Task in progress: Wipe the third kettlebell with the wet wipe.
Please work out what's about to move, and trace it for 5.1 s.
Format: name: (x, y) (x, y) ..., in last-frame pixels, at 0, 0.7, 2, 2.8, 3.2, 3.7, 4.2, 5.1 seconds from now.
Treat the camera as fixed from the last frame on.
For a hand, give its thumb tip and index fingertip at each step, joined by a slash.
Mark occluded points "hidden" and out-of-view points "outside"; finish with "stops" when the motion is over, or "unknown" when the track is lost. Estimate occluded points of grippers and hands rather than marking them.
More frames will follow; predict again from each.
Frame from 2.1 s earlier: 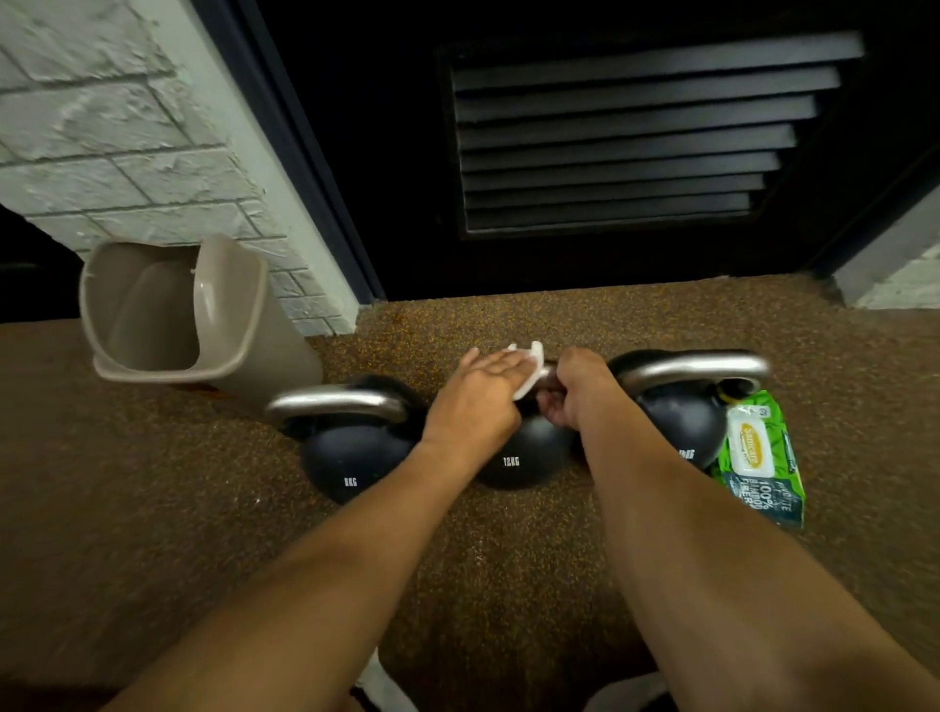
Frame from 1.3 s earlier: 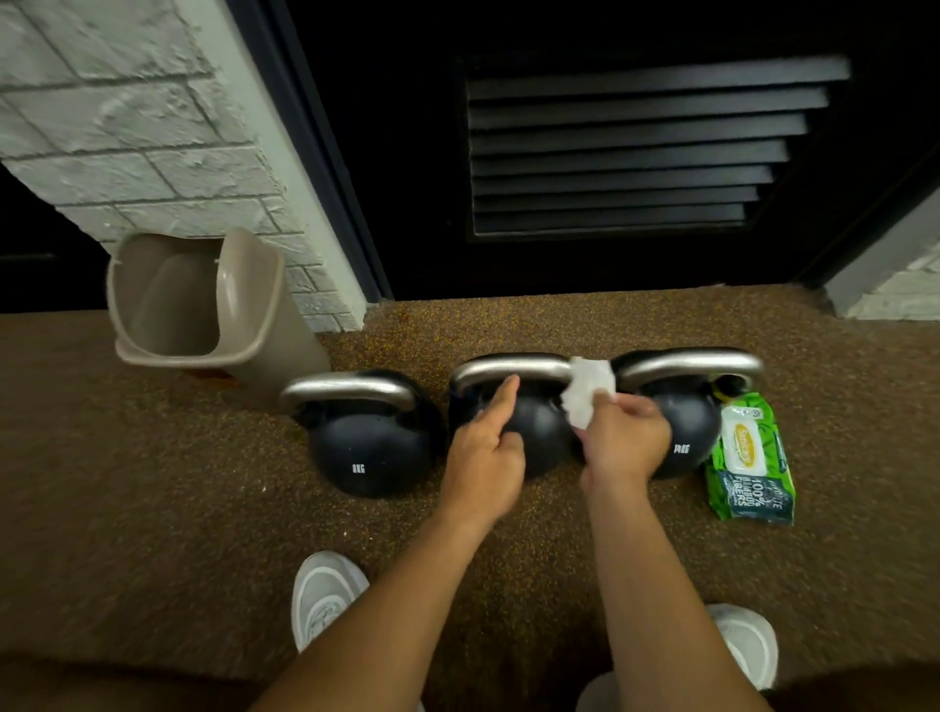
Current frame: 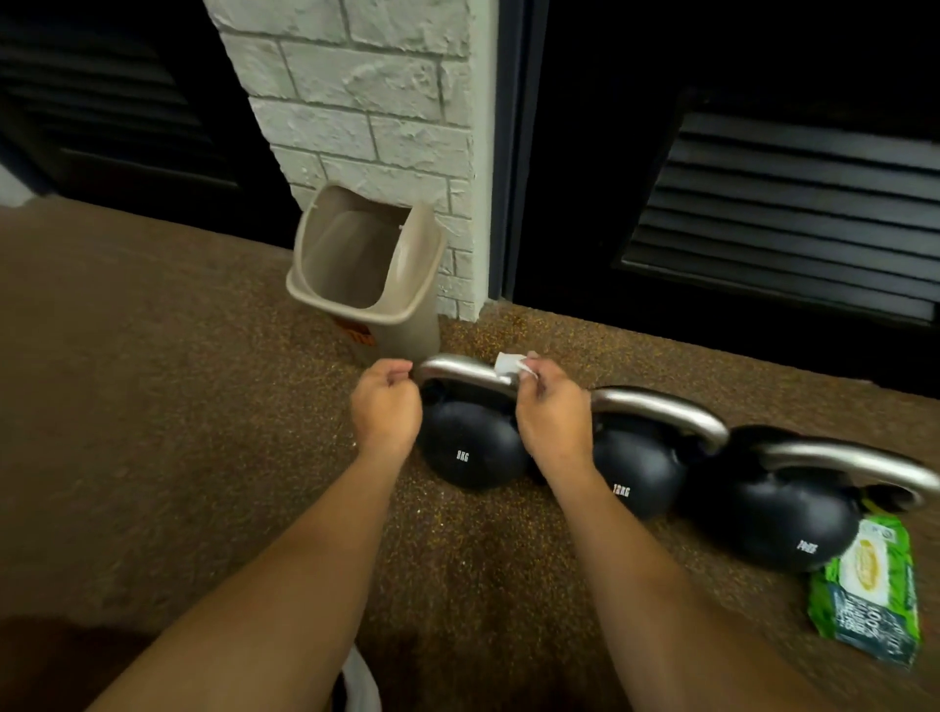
white wet wipe: (511, 364) (484, 374) (469, 375) (445, 378) (434, 380) (532, 393) (534, 439) (504, 378)
left hand: (402, 383)/(418, 365) (366, 392)/(376, 368) (365, 398)/(373, 374) (362, 392)/(370, 367) (400, 370)/(415, 352) (439, 349)/(454, 333) (455, 354)/(469, 337) (451, 347)/(466, 333)
right hand: (526, 373)/(524, 360) (489, 385)/(494, 353) (497, 389)/(478, 355) (406, 391)/(415, 391) (446, 399)/(432, 367) (537, 404)/(544, 374) (534, 424)/(528, 410) (518, 366)/(511, 361)

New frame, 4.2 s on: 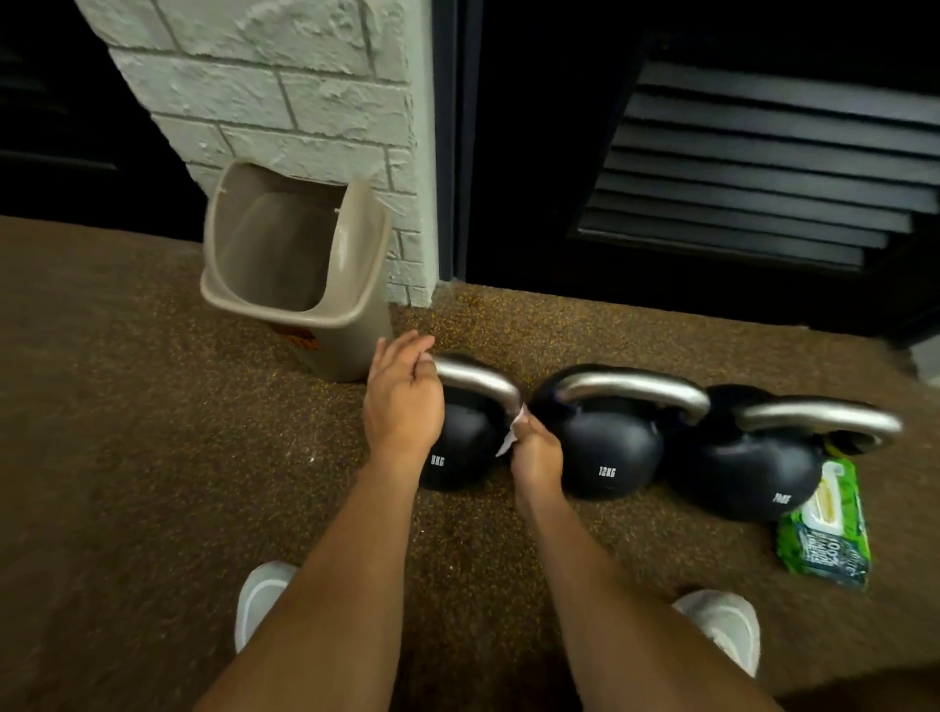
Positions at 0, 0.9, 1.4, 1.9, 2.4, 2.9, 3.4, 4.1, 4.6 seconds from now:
white wet wipe: (513, 432) (479, 376) (393, 375) (461, 367) (419, 510) (391, 402) (404, 463) (369, 461) (333, 521)
black 8 kg kettlebell: (463, 421) (454, 423) (429, 427) (429, 427) (423, 461) (416, 493) (416, 486) (410, 497) (404, 488)
left hand: (419, 354)/(431, 331) (414, 347)/(428, 327) (336, 358)/(333, 330) (358, 385)/(362, 375) (352, 487)/(375, 492) (357, 508)/(381, 504) (366, 493)/(387, 495) (336, 517)/(357, 509) (320, 526)/(351, 508)
right hand: (512, 416)/(502, 401) (494, 361)/(483, 354) (336, 318)/(338, 360) (464, 369)/(454, 359) (431, 508)/(417, 515) (406, 404)/(385, 373) (428, 471)/(384, 445) (378, 478)/(361, 458) (340, 516)/(318, 513)

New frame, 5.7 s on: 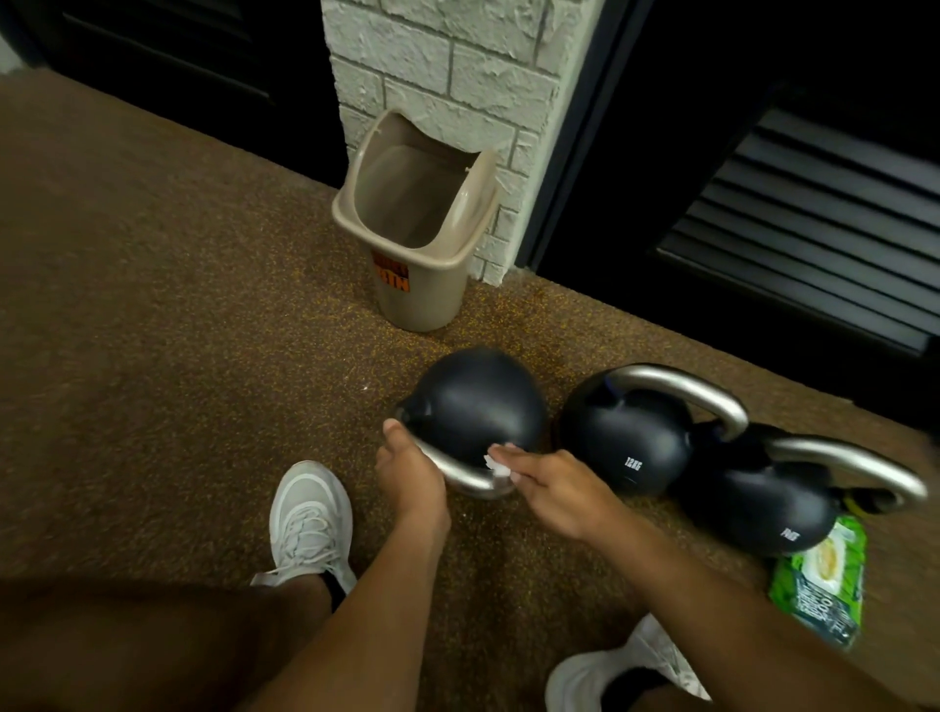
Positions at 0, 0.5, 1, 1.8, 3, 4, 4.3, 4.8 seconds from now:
white wet wipe: (498, 465) (512, 456) (503, 444) (538, 382) (409, 375) (514, 324) (518, 332) (565, 392)
black 8 kg kettlebell: (474, 414) (480, 413) (479, 409) (478, 408) (484, 401) (496, 392) (510, 397) (496, 374)
left hand: (393, 421)/(409, 427) (401, 415)/(413, 422) (403, 404)/(419, 416) (401, 400)/(412, 413) (401, 399)/(421, 408) (441, 350)/(453, 373) (490, 314)/(508, 328) (455, 284)/(459, 322)
right hand: (515, 472)/(489, 446) (538, 470)/(510, 443) (529, 442)/(504, 439) (559, 397)/(547, 388) (414, 387)/(418, 378) (526, 330)/(518, 327) (535, 356)/(522, 344) (567, 409)/(559, 407)

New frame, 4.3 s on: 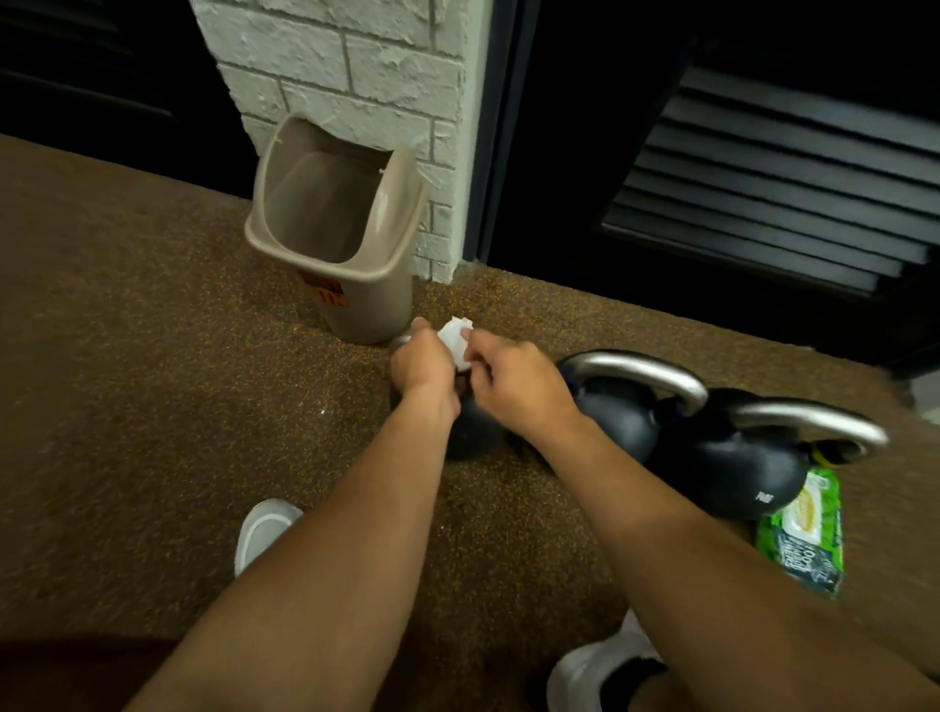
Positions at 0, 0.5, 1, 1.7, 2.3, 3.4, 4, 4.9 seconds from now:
white wet wipe: (457, 341) (519, 392) (443, 360) (408, 370) (430, 345) (541, 395) (500, 390) (394, 354)
black 8 kg kettlebell: (464, 405) (447, 383) stops
left hand: (428, 324)/(451, 334) (384, 298)/(399, 335) (361, 316)/(397, 325) (352, 308)/(393, 328) stops
right hand: (477, 363)/(463, 353) (523, 411)/(515, 409) (440, 378)/(453, 358) (426, 391)/(419, 386) (445, 356)/(442, 348) (557, 403)/(560, 405) (485, 401)/(498, 397) (416, 351)/(406, 339)

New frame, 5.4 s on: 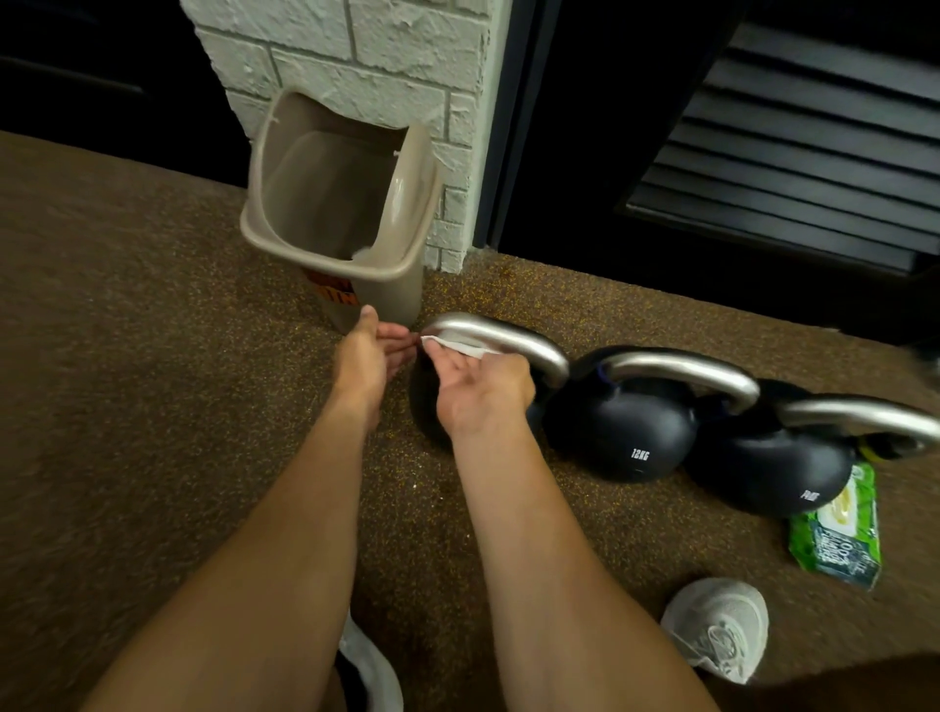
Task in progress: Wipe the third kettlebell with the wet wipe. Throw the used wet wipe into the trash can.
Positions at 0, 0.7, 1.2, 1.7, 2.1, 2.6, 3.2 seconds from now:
white wet wipe: (461, 346) (460, 315) (372, 350) (431, 329) (328, 219) (332, 204) (357, 243)
left hand: (368, 309)/(414, 334) (377, 317)/(406, 337) (358, 318)/(387, 321) (425, 320)/(427, 307) (300, 198)/(299, 186) (307, 165)/(305, 159) (333, 231)/(347, 232)
right hand: (488, 356)/(467, 345) (479, 356)/(479, 326) (378, 341)/(383, 337) (457, 295)/(450, 293) (425, 252)/(425, 254) (411, 212)/(414, 218) (420, 217)/(425, 221)

